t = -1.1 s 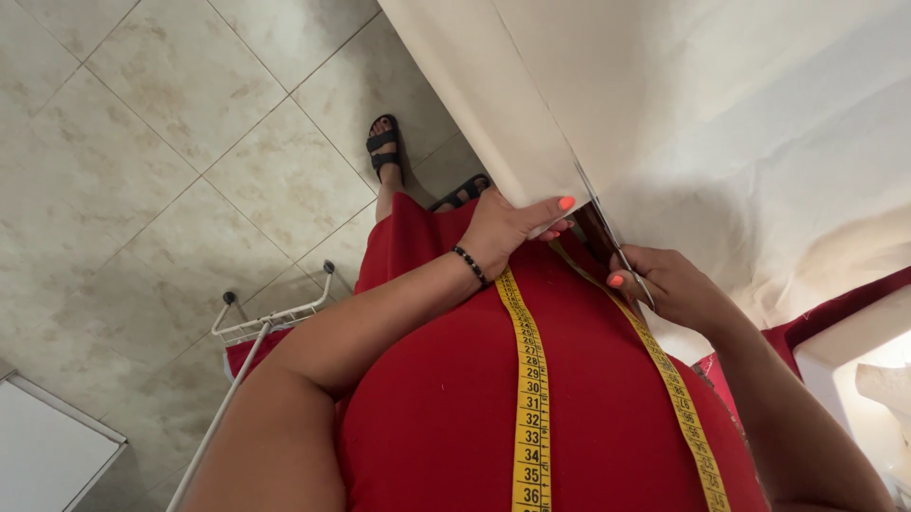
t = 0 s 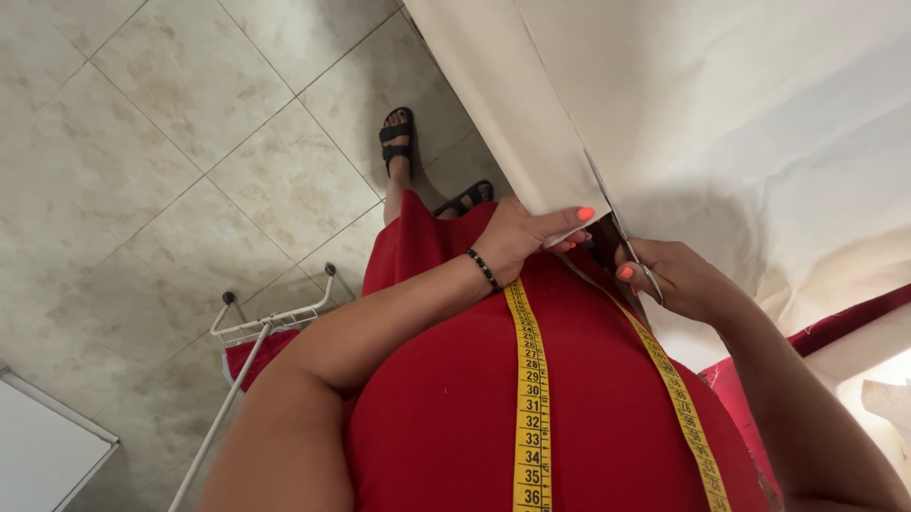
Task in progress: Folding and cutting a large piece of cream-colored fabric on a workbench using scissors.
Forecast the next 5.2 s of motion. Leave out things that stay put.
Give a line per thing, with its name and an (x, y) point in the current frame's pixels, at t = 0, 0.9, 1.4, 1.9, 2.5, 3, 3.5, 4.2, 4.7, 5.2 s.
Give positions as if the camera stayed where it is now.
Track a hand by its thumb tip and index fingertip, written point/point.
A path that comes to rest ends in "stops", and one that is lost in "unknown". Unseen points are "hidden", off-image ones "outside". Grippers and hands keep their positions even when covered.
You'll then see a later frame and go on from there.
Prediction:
metal scissors: (621, 235) (619, 222) (613, 220) (611, 203) (610, 185) (599, 161) (591, 142) (571, 104) (545, 49) outside
cream fabric strip: (512, 114) (512, 110) (506, 102) (499, 81) (494, 69) (488, 64) (489, 53) (481, 40) (475, 25) outside
left hand: (594, 212)/(583, 206) (575, 184)/(563, 164) (574, 186)/(561, 166) (581, 189)/(571, 169) (564, 127)/(543, 109) (562, 118)/(545, 98) (554, 109)/(541, 95) outside outside outside
right hand: (614, 264)/(620, 276) (613, 257)/(626, 272) (607, 255)/(620, 273) (601, 232)/(623, 254) (598, 216)/(623, 240) (590, 197)/(615, 215) (577, 173)/(610, 196) (562, 137)/(596, 161) (535, 90)/(571, 116) (510, 37)/(556, 66)

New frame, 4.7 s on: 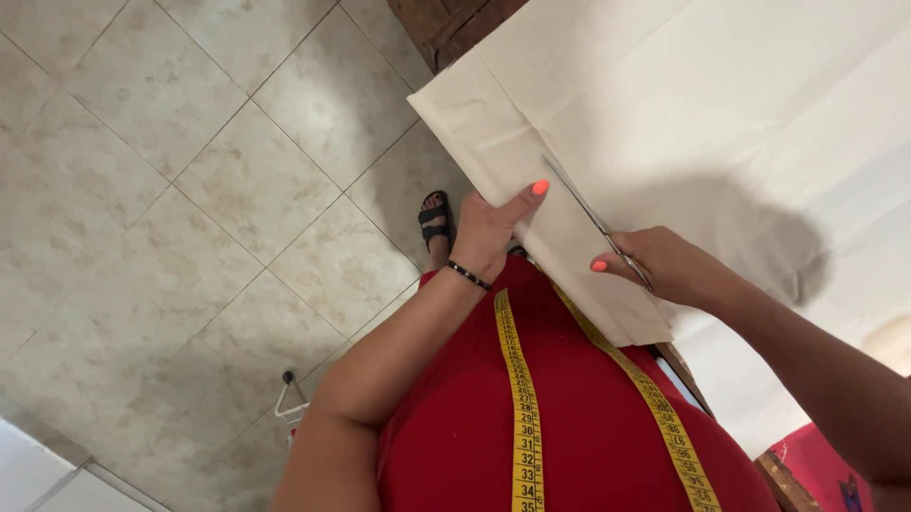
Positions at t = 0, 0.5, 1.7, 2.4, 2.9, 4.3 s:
metal scissors: (602, 228) (575, 185) (524, 115) (483, 63) (538, 105) (789, 54)
cream fabric strip: (544, 220) (536, 198) (498, 148) (490, 139) (404, 72) (718, 104)
left hand: (552, 182)/(531, 166) (540, 153)/(522, 138) (479, 66)/(466, 58) (478, 67)/(470, 59) (448, 100)/(444, 69) (683, 131)/(682, 155)
right hand: (597, 259)/(629, 272) (571, 220)/(610, 233) (518, 152)/(556, 174) (477, 99)/(524, 128) (521, 152)/(540, 155) (746, 156)/(774, 99)

